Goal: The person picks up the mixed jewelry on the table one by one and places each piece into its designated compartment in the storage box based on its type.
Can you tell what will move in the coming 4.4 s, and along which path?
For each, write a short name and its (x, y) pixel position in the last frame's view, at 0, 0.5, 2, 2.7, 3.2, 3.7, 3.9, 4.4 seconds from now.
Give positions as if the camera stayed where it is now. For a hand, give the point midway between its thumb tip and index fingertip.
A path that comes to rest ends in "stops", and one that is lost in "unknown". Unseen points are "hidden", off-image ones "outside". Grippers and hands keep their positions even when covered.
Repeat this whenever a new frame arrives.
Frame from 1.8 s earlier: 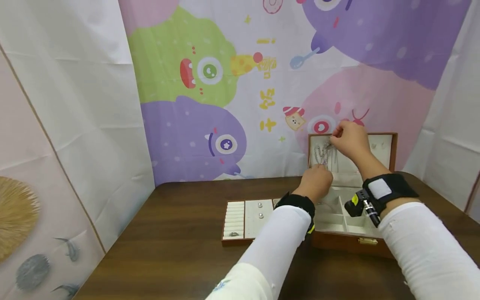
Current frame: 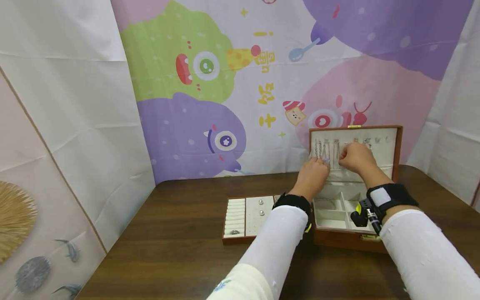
cream-lined jewelry tray: (259, 217) (259, 217) (259, 217) (259, 217) (260, 219) (258, 217) (255, 209) (261, 195)
left hand: (317, 169) (323, 170) (249, 185) (226, 192) (225, 208) (223, 211) (221, 202) (224, 192)
right hand: (336, 162) (325, 157) (302, 189) (285, 191) (287, 212) (288, 212) (288, 203) (292, 186)

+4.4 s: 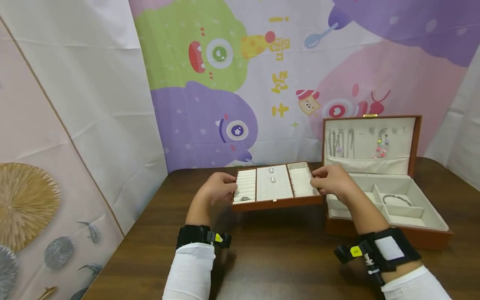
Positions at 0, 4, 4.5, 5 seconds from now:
cream-lined jewelry tray: (274, 185) (377, 201) (377, 201) hidden
left hand: (236, 181) (322, 188) (323, 188) unknown

